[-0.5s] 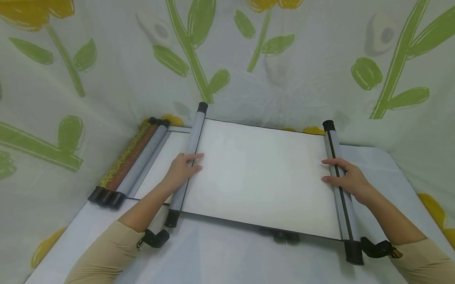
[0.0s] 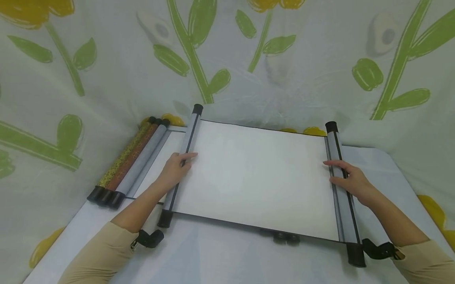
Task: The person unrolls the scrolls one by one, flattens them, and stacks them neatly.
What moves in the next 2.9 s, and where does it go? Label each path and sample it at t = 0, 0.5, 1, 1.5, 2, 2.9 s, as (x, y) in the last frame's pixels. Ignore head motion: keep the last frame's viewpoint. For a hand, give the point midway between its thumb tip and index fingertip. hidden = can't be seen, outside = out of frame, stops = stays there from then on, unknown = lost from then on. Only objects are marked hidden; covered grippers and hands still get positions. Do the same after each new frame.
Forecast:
white scroll with gray borders and black end caps: (260, 177) (259, 177) (257, 177) (255, 177) (243, 171) (224, 167)
left hand: (191, 159) (191, 158) (185, 156) (181, 156) (167, 149) (156, 147)
right hand: (327, 171) (327, 172) (331, 171) (329, 173) (319, 167) (294, 161)

